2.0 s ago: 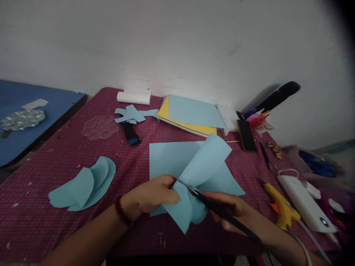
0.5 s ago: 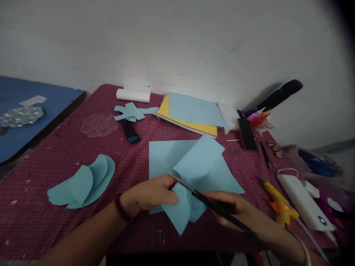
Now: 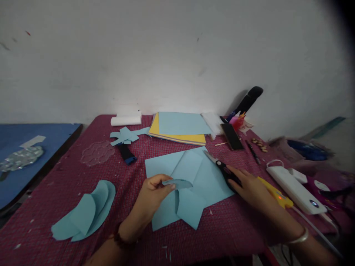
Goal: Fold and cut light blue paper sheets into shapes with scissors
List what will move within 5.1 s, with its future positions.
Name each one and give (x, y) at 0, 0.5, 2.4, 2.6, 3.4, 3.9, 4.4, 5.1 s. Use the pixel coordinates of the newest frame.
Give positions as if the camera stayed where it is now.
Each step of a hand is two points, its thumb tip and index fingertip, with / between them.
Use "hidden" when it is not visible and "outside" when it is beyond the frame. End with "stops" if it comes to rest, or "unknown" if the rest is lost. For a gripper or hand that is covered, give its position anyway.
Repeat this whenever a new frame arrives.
black-handled scissors: (223, 168) (229, 174) stops
partly cut light blue paper sheet: (191, 188) (191, 188) (202, 174) (211, 178) (212, 175) (208, 175) (202, 173) (191, 180)
light blue paper petal: (179, 183) (174, 181) (117, 197) stops
left hand: (178, 185)/(174, 186) (173, 182)/(172, 175) unknown
right hand: (231, 178)/(226, 166) (192, 177)/(184, 165) (204, 194)/(201, 194) (217, 178)/(215, 172) (222, 160)/(223, 159) (253, 155)/(247, 148) (202, 216)/(194, 192) (216, 214)/(196, 201)

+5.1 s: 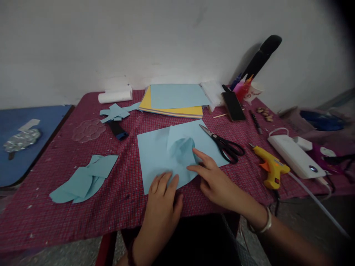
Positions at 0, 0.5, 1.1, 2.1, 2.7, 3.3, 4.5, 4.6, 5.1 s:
partly cut light blue paper sheet: (182, 151) (188, 160) (159, 171) (164, 173) (158, 174) (158, 175) (163, 174) stops
left hand: (176, 193)/(179, 177) (175, 183)/(174, 180) (175, 183)/(189, 186) (167, 221)/(173, 211) (167, 220)/(172, 217) (164, 222)/(169, 208) (136, 216)/(140, 197) (91, 201)/(91, 189) (110, 172)/(100, 152)
right hand: (205, 180)/(185, 169) (197, 169)/(195, 172) (199, 186)/(179, 180) (186, 181)/(186, 182) (170, 180)/(167, 181) (169, 181)/(167, 183) (172, 161)/(174, 162) stops

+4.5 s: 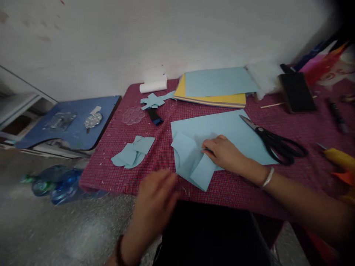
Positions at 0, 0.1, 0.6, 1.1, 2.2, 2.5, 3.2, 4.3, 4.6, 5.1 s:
partly cut light blue paper sheet: (193, 160) (193, 159) (193, 160) (193, 158) (196, 156) (196, 152) (196, 153) (195, 153) (193, 153) (192, 151)
light blue paper petal: (144, 145) (144, 145) (146, 145) (172, 155) (196, 183) (206, 170) (205, 177) (203, 177) stops
left hand: (170, 189)/(174, 174) (138, 168)/(137, 159) (148, 150)/(142, 133) (165, 150)/(161, 149) (186, 174)/(186, 178) (197, 161)/(195, 160) (196, 190)/(203, 180) (199, 193)/(203, 185) (196, 189)/(200, 178) (189, 171)/(197, 175)
right hand: (203, 150)/(206, 151) (203, 150)/(206, 151) (203, 150)/(206, 152) (205, 146)/(206, 147) (207, 164)/(213, 161) (207, 162)/(212, 161) (207, 161)/(211, 160) (206, 159)/(211, 159) (204, 158)/(208, 158) (204, 158)/(204, 158)

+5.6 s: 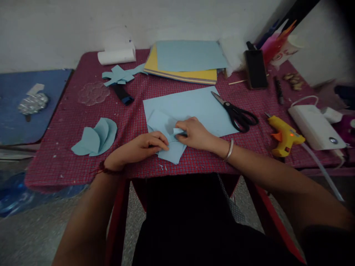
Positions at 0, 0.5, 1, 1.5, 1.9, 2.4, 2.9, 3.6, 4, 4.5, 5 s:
left hand: (163, 148)/(170, 152) (165, 161)/(171, 157) (163, 158)/(171, 154) (165, 156)/(167, 157) (165, 156)/(166, 158) (165, 156)/(165, 160) (164, 156)/(165, 159) (164, 155)/(165, 159) (167, 154)/(165, 159) (166, 153)/(165, 158) (163, 156)/(165, 159)
right hand: (179, 135)/(178, 134) (179, 135)/(178, 134) (179, 135)/(180, 135) (179, 135)/(179, 135) (179, 135)/(178, 135) (180, 135)/(179, 135) (187, 178)/(175, 160) (188, 177)/(175, 160) (189, 180)/(173, 168) (191, 172)/(185, 147) (190, 156)/(179, 148)

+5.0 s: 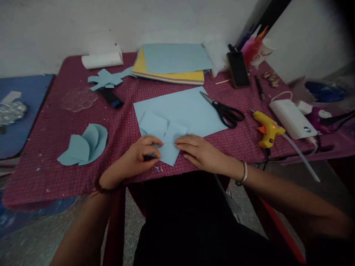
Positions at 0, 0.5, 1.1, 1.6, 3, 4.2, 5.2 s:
partly cut light blue paper sheet: (164, 131) (165, 130) (164, 131) (163, 131) (164, 133) (164, 133) (162, 139)
left hand: (157, 157)/(160, 160) (159, 157)/(161, 159) (160, 158)/(160, 162) (160, 158)/(160, 162) (172, 178)/(171, 162) (158, 161)/(164, 158) (171, 170)/(181, 170)
right hand: (184, 155)/(173, 148) (184, 154)/(175, 149) (185, 154)/(175, 149) (183, 163)/(174, 157) (192, 151)/(184, 141) (176, 165)/(177, 162) (180, 158)/(182, 163)

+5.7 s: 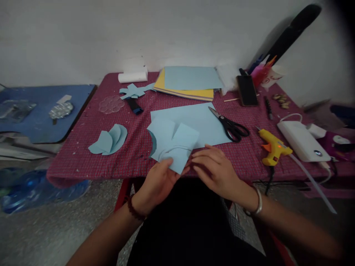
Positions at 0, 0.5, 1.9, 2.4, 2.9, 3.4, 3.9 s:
black-handled scissors: (229, 124) (229, 124) (229, 124) (229, 124) (229, 124) (229, 123) (204, 119)
partly cut light blue paper sheet: (173, 139) (191, 146) (186, 140) (187, 143) (179, 116) (173, 87) (172, 93)
light blue paper petal: (177, 159) (184, 171) (182, 161) (181, 164) (174, 126) (168, 102) (166, 107)
left hand: (176, 158)/(184, 153) (190, 172)/(195, 179) (182, 164)/(177, 163) (184, 167)/(179, 167) (176, 125)/(173, 121) (167, 99)/(167, 101) (164, 103)/(164, 101)
right hand: (196, 166)/(190, 163) (191, 163)/(192, 179) (200, 158)/(191, 163) (194, 165)/(188, 179) (223, 139)/(215, 135) (235, 129)/(230, 117) (216, 129)/(196, 120)

